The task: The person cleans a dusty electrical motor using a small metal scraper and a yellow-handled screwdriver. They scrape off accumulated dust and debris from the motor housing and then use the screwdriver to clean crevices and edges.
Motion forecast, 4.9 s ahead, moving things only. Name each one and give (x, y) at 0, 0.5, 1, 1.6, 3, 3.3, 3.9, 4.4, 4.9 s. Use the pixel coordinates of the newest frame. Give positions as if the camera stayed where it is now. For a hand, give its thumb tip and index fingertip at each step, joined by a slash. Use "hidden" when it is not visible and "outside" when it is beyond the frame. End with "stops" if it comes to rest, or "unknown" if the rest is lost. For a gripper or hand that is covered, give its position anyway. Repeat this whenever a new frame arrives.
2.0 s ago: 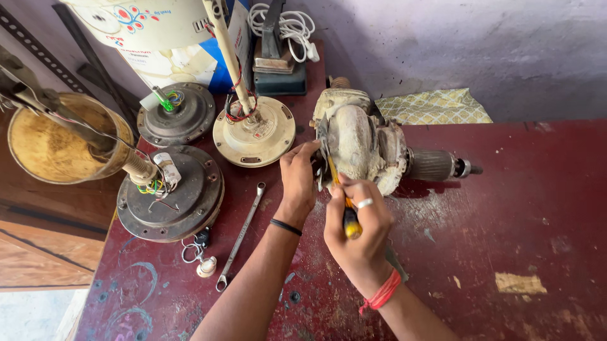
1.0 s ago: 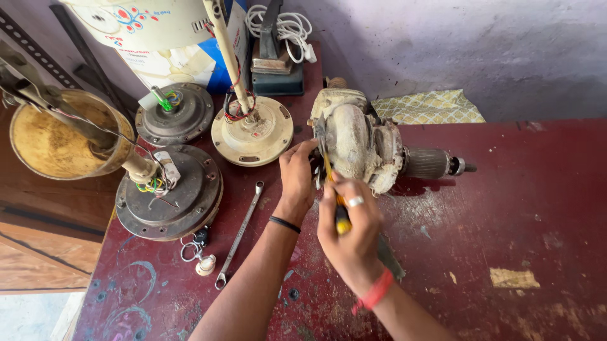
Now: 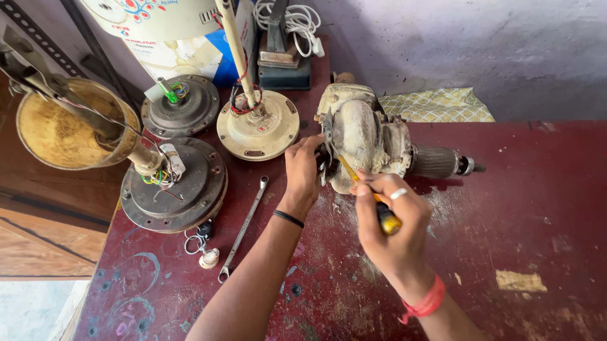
yellow and black screwdriver: (365, 188) (365, 181) (361, 188) (356, 185) (348, 195) (356, 192) (353, 185) (343, 181) (347, 187)
right hand: (361, 181)/(361, 193) (365, 180)/(363, 194) (356, 188)/(356, 197) (353, 186)/(351, 196) (339, 187)/(342, 194) (348, 180)/(350, 192) (349, 174)/(351, 185) (339, 184)/(342, 196) (339, 180)/(341, 194)

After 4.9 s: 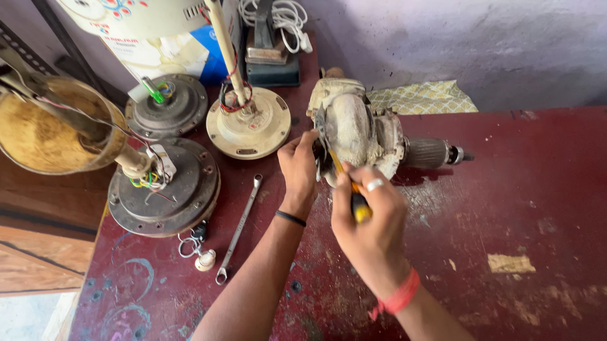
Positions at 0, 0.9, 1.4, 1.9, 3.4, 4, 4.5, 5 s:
yellow and black screwdriver: (346, 180) (328, 185) (326, 167) (328, 173) (340, 167) (335, 164) (334, 159) (326, 158)
left hand: (310, 131)/(320, 140) (310, 131)/(321, 143) (311, 133)/(322, 142) (310, 133)/(322, 141) (310, 136)/(317, 126) (319, 139)/(320, 125) (322, 115)/(326, 104) (318, 108)/(320, 110)
right hand: (338, 174)/(340, 187) (320, 177)/(327, 179) (315, 187)/(320, 182) (316, 187)/(322, 181) (333, 162)/(340, 161) (331, 161)/(337, 162) (331, 159)/(338, 162) (315, 161)/(325, 163)

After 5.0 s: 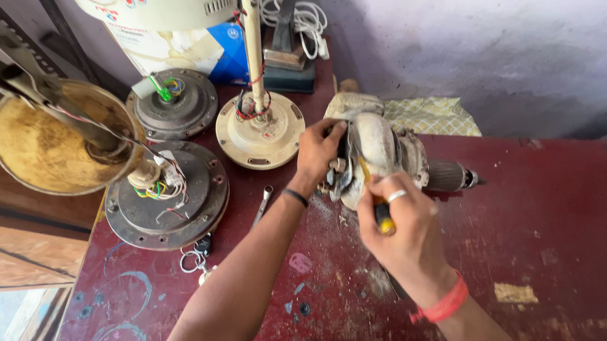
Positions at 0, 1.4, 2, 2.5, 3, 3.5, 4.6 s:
yellow and black screwdriver: (374, 189) (388, 209) (385, 212) (387, 212) (378, 209) (393, 227) (379, 216)
left hand: (344, 122)/(343, 123) (332, 138)/(332, 136) (332, 139)/(332, 131) (333, 139)/(334, 131) (332, 140)/(333, 132) (333, 141)/(334, 133) (333, 141)/(338, 141)
right hand: (360, 192)/(372, 195) (388, 212)/(397, 216) (373, 229)/(381, 224) (377, 217)/(387, 213) (366, 215)/(378, 219) (381, 232)/(392, 230) (370, 231)/(382, 235)

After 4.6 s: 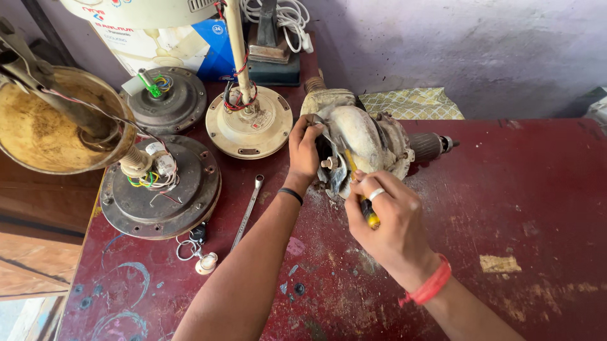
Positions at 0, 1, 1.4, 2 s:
yellow and black screwdriver: (358, 185) (364, 191) (382, 193) (382, 191)
right hand: (351, 199)/(362, 201) (356, 203)/(364, 205) (372, 187)/(380, 192) (378, 188)/(385, 196)

